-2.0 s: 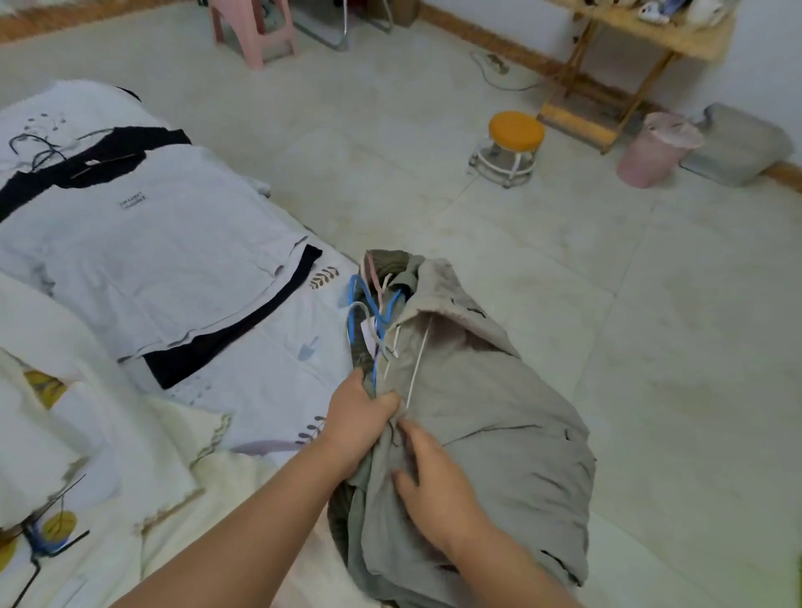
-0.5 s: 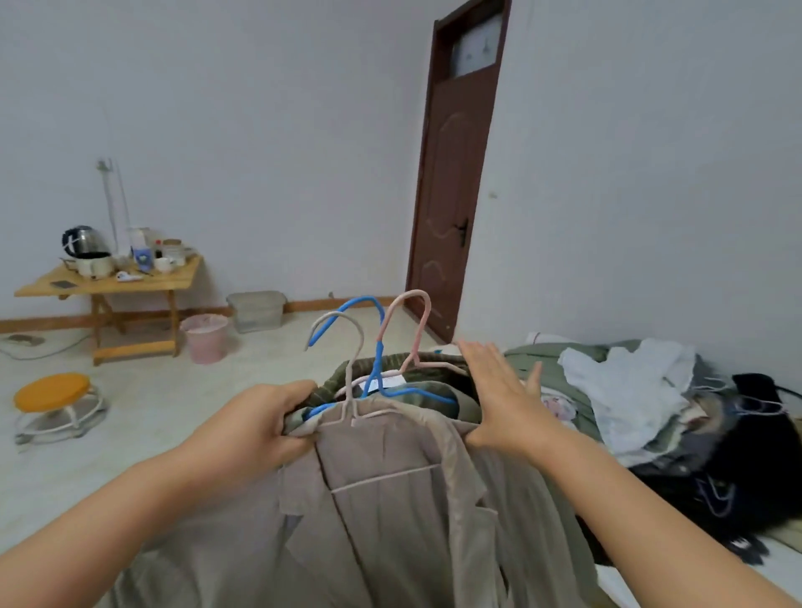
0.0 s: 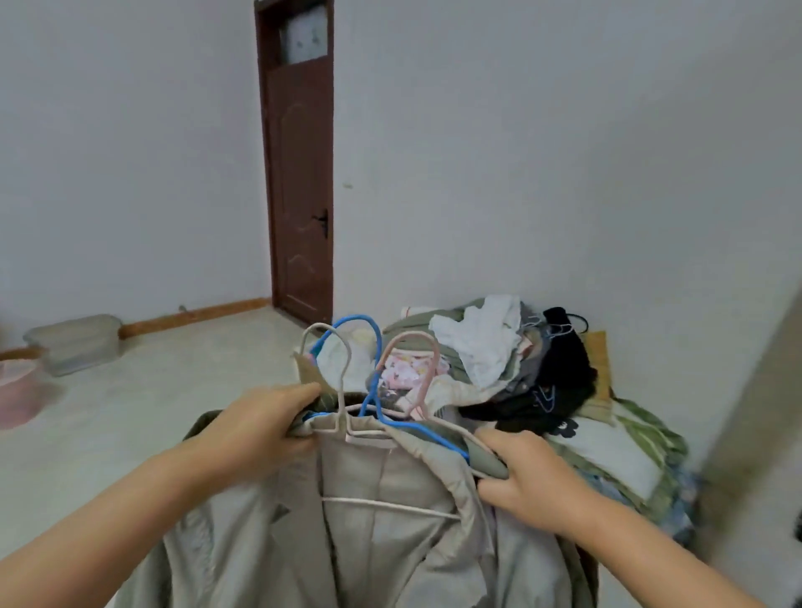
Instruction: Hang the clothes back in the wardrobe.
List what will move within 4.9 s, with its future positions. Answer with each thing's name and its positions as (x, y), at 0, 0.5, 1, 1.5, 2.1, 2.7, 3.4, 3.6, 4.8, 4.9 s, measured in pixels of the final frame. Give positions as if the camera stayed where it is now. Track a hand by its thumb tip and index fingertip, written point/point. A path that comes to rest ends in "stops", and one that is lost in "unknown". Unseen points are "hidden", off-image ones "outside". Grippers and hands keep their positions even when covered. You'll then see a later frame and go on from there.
grey-beige blazer on white hanger: (370, 533) outside outside hidden outside outside outside outside outside outside
sage green shirt on blue hanger: (482, 458) outside hidden hidden hidden outside outside outside outside outside
dark green striped shirt on pink hanger: (576, 570) outside hidden hidden hidden hidden outside outside outside outside
left hand: (312, 437)/(325, 415) (693, 438)/(701, 419) outside unknown
right hand: (472, 485)/(487, 476) outside unknown

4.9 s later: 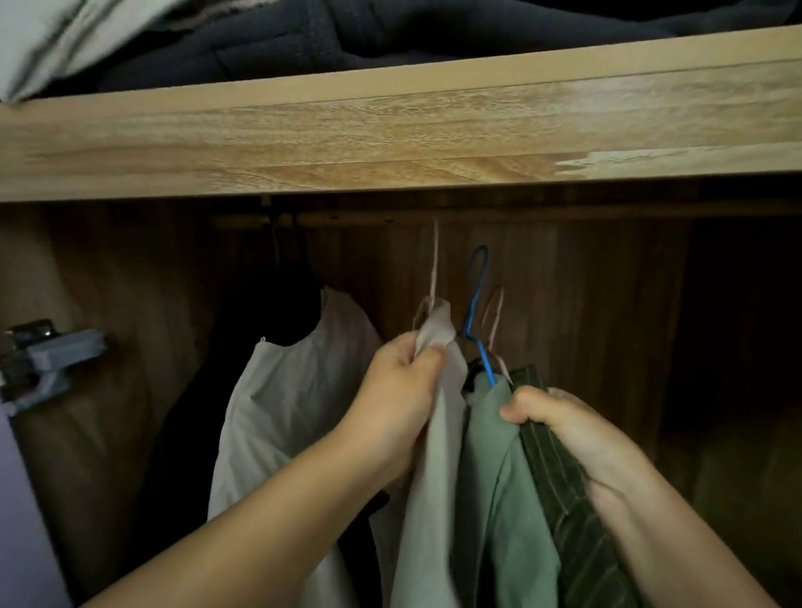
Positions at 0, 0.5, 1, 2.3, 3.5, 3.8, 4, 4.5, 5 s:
grey-beige blazer on white hanger: (426, 501) (348, 447) (336, 473) (300, 509) stops
sage green shirt on blue hanger: (508, 508) (489, 462) (496, 483) (371, 452) (311, 504) stops
dark green striped shirt on pink hanger: (576, 514) (544, 455) (567, 484) (521, 463) (399, 460) (410, 454) (411, 449) (409, 456) (375, 456)
left hand: (443, 335)/(464, 347) (341, 287)/(350, 284) (341, 308)/(326, 280) (356, 283)/(369, 286) (314, 414)/(331, 350) (323, 408)/(334, 359) (323, 427)/(336, 365) (415, 376)/(401, 378) (362, 368)/(368, 338)
right hand: (485, 424)/(475, 416) (500, 475)/(492, 435) (517, 475)/(494, 446) (488, 425)/(482, 404) (371, 314)/(389, 280) (382, 314)/(397, 276) (380, 316)/(387, 292) (376, 336)/(383, 335) (385, 327)/(365, 292)

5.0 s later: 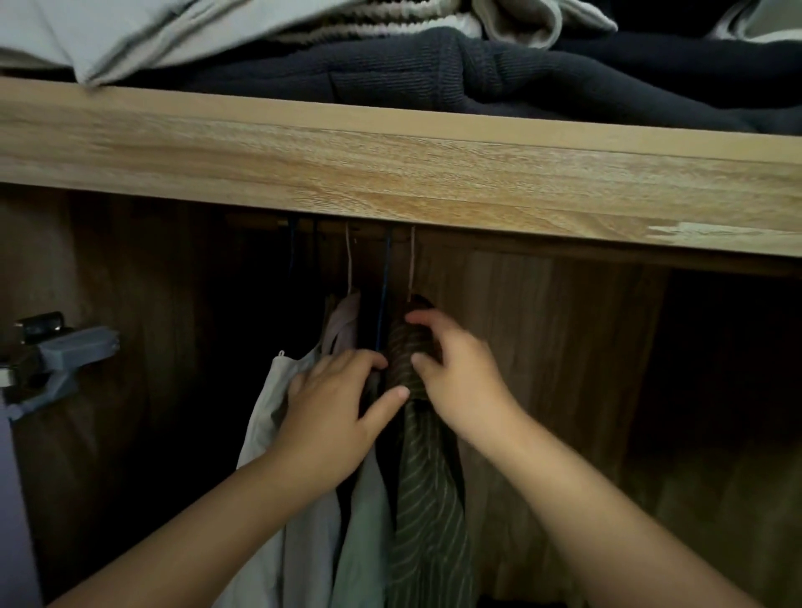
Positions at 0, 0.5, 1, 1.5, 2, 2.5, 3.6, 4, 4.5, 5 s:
dark green striped shirt on pink hanger: (432, 483) (447, 493) (477, 531) (471, 523) (452, 524) (387, 557) outside hidden hidden hidden
left hand: (407, 390)/(396, 356) (425, 347)/(414, 318) (419, 366)/(431, 337) (421, 375)/(427, 350) (405, 334)/(403, 308) (411, 384)/(403, 336) unknown
right hand: (417, 347)/(398, 310) (422, 430)/(415, 421) (448, 491)/(453, 464) (433, 438)/(437, 444) (463, 418)/(465, 386) (380, 491)/(395, 446) unknown

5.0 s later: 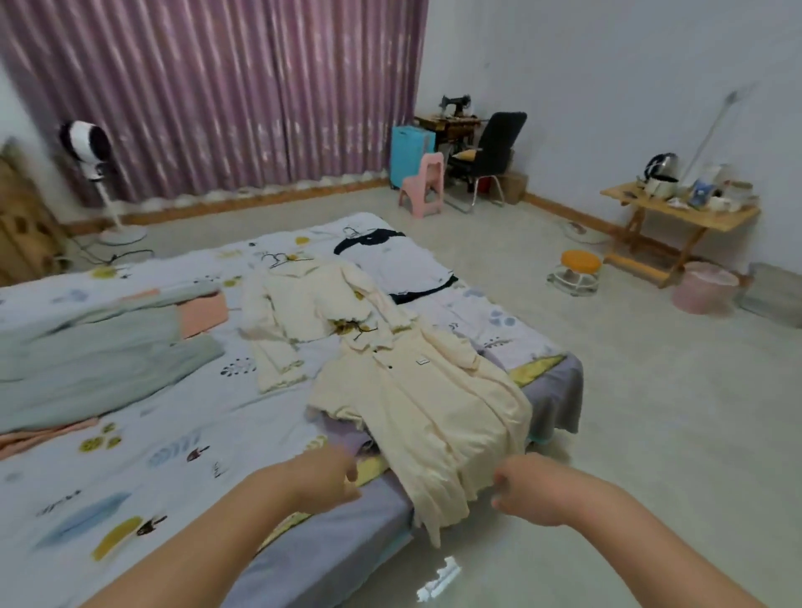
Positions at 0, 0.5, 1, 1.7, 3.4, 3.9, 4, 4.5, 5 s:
pale grey-green zip top on black hanger: (94, 364) (94, 364) (94, 364) (94, 364) (64, 343) (57, 332) (62, 330) (207, 339) (494, 555)
peach shirt on pale blue hanger: (200, 313) (200, 313) (200, 313) (200, 313) (66, 294) (80, 261) (83, 250) (282, 228) (464, 283)
left hand: (364, 484)/(356, 485) (185, 434)/(184, 437) (48, 415)/(50, 426) outside outside unknown
right hand: (492, 493)/(497, 501) (308, 383)/(313, 381) (174, 357)/(177, 358) outside (50, 201)/(30, 159) (25, 216)/(6, 212) (7, 211)/outside outside/(73, 268) outside

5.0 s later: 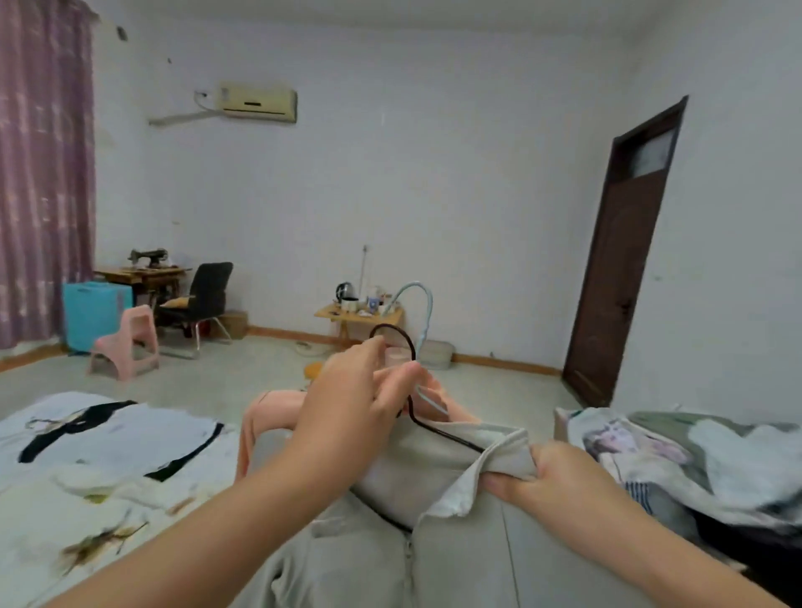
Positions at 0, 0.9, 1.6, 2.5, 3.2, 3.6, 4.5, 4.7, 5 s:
pale grey-green zip top on black hanger: (401, 539) outside hidden hidden hidden hidden hidden hidden hidden
peach shirt on pale blue hanger: (276, 411) outside hidden hidden hidden hidden hidden hidden hidden
left hand: (413, 347)/(399, 331) outside unknown
right hand: (468, 472)/(491, 489) outside unknown

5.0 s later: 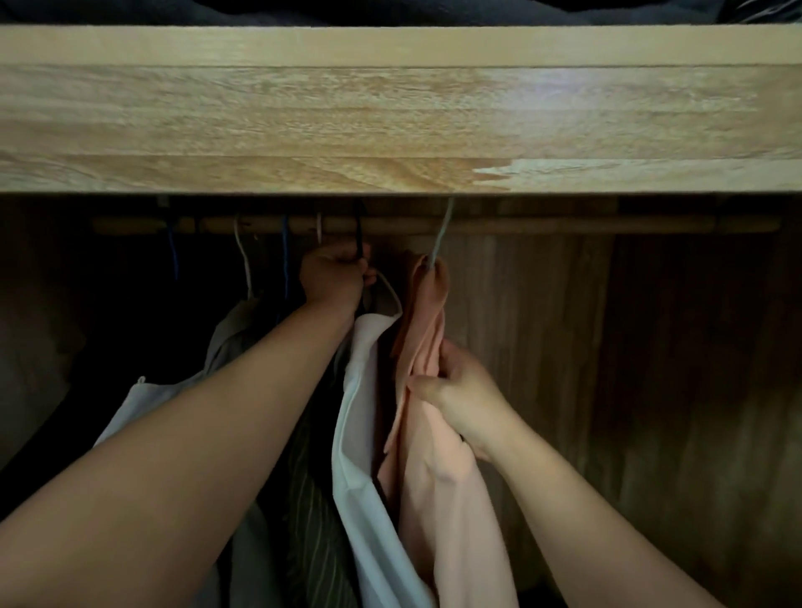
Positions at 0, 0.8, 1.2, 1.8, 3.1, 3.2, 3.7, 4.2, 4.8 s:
pale grey-green zip top on black hanger: (363, 464) (386, 602) (386, 602) (386, 602) (386, 602) (386, 602) (386, 602) (386, 602) hidden
peach shirt on pale blue hanger: (445, 470) (408, 502) (431, 493) (531, 491) (439, 540) (452, 578) (452, 578) (452, 578) hidden
left hand: (360, 265)/(365, 252) (415, 404)/(383, 392) (441, 395)/(429, 388) (505, 407)/(518, 416) (402, 520)/(424, 515) (386, 602)/outside unknown
right hand: (407, 385)/(410, 351) (389, 458)/(381, 478) (479, 449)/(460, 448) (518, 333)/(505, 345) (469, 565)/(482, 490) outside/(508, 533) outside unknown

